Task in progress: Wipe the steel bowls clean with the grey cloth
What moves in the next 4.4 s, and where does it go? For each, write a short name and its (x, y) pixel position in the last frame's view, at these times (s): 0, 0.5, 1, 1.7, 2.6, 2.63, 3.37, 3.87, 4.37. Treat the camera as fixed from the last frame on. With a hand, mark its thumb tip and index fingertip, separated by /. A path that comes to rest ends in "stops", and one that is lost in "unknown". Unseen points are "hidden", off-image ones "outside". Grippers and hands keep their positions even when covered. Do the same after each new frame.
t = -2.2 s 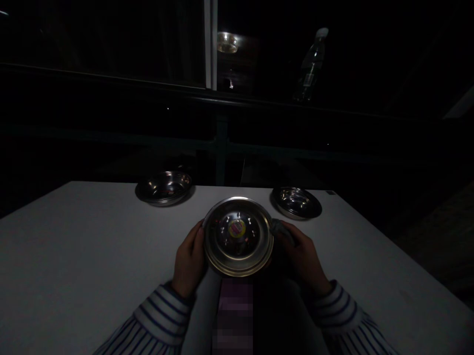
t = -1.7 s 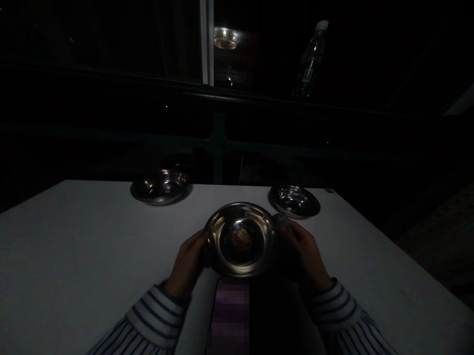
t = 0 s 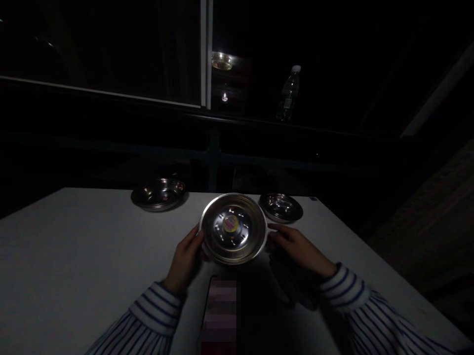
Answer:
steel bowl with yellow sticker: (233, 229) (237, 240) (230, 224) (227, 226) (236, 209) (237, 208) (237, 206) (245, 205) (245, 205)
left hand: (206, 231)/(207, 221) (210, 233)/(215, 223) (209, 232)/(210, 225) (204, 231)/(202, 226) (221, 215)/(219, 210) (221, 215)/(219, 210) (220, 210)/(219, 208) (256, 214)/(257, 222) (270, 209)/(269, 208)
right hand: (269, 232)/(261, 227) (264, 218)/(259, 214) (258, 221)/(261, 220) (254, 219)/(253, 219) (256, 215)/(255, 217) (256, 215)/(255, 216) (274, 208)/(269, 206) (311, 207)/(304, 205) (300, 206)/(299, 208)

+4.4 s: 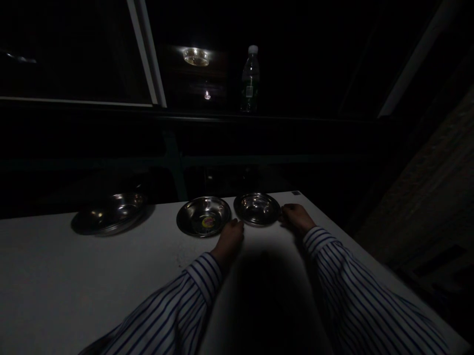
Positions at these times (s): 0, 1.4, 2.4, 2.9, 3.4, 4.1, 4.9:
plain steel bowl: (257, 209) (260, 205) (205, 210) (204, 216) (205, 217) (204, 218) (243, 208)
left hand: (241, 216)/(242, 214) (243, 212)/(241, 212) (182, 216)/(186, 218) (184, 224)/(184, 228) unknown
right hand: (278, 206)/(277, 208) (285, 208)/(284, 201) (225, 207)/(228, 210) (224, 216)/(227, 218) (223, 212)/(224, 215) (231, 216)/(229, 218) (262, 203)/(262, 207)

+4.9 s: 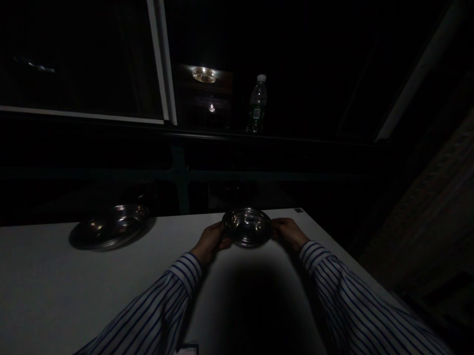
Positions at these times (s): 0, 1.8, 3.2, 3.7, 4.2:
plain steel bowl: (247, 227) (258, 225) stops
left hand: (228, 226)/(231, 224) (244, 313)/(242, 290) (150, 348)/outside outside (105, 328)/(120, 325)
right hand: (266, 221)/(266, 226) (257, 292)/(255, 285) unknown

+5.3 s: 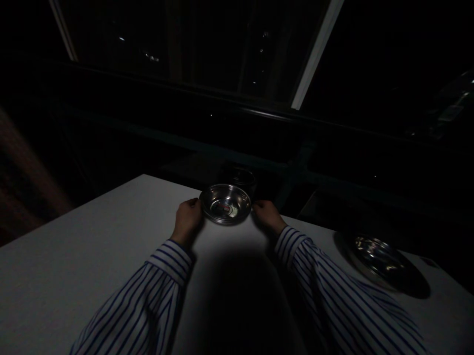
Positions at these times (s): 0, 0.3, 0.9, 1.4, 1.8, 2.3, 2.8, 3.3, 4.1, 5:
steel bowl with red sticker: (226, 204) (225, 204) (225, 197) (252, 192) (304, 213) (382, 269) (426, 306) (362, 301) (364, 303) outside
grey cloth: outside outside outside outside outside outside outside outside (457, 352) (383, 276)
left hand: (200, 201)/(202, 202) (202, 201)/(204, 201) (201, 196)/(202, 192) (218, 190)/(218, 182) (251, 205)/(243, 192) (302, 253)/(277, 219) (327, 274)/(292, 227) (308, 280)/(287, 243) (307, 264)/(284, 242) (378, 251)/(362, 243)
right hand: (248, 204)/(249, 208) (245, 203)/(246, 205) (250, 199)/(248, 199) (281, 207)/(281, 209) (337, 235)/(331, 235) (411, 293)/(393, 285) (447, 342)/(432, 331) (434, 322)/(410, 306) outside/(433, 318) (413, 269)/(383, 241)

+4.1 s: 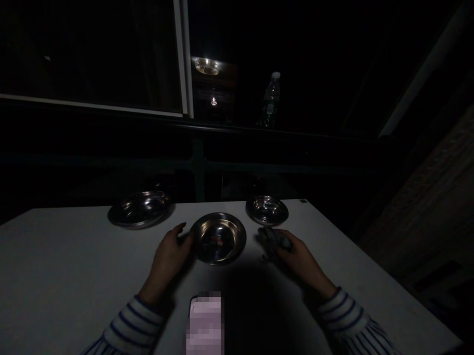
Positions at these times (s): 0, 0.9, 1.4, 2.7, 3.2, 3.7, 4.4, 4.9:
grey cloth: (276, 244) (224, 222) (230, 224) (228, 232) (225, 230) (221, 224) (250, 210) (241, 235)
left hand: (196, 231)/(187, 223) (212, 204)/(214, 203) (216, 214)/(214, 206) (211, 216)/(210, 216) (216, 213)/(218, 214) (199, 196)/(204, 199) (194, 230)/(194, 240) (194, 240)/(192, 230)
right hand: (273, 245)/(269, 232) (231, 207)/(230, 198) (238, 198)/(234, 191) (238, 199)/(234, 198) (225, 215)/(220, 212) (230, 218)/(229, 212) (256, 203)/(250, 197) (243, 240)/(238, 226)

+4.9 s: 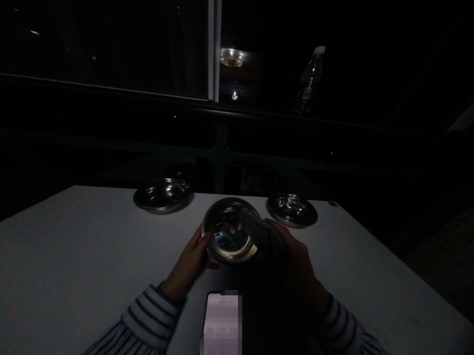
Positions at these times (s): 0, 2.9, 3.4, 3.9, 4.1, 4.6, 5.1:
grey cloth: (261, 233) (249, 243) (250, 242) (252, 241) (252, 241) (256, 240) (256, 239)
left hand: (213, 231)/(210, 220) (202, 221)/(213, 219) stops
right hand: (268, 238)/(263, 222) (227, 273)/(221, 257) (228, 273)/(222, 257) unknown

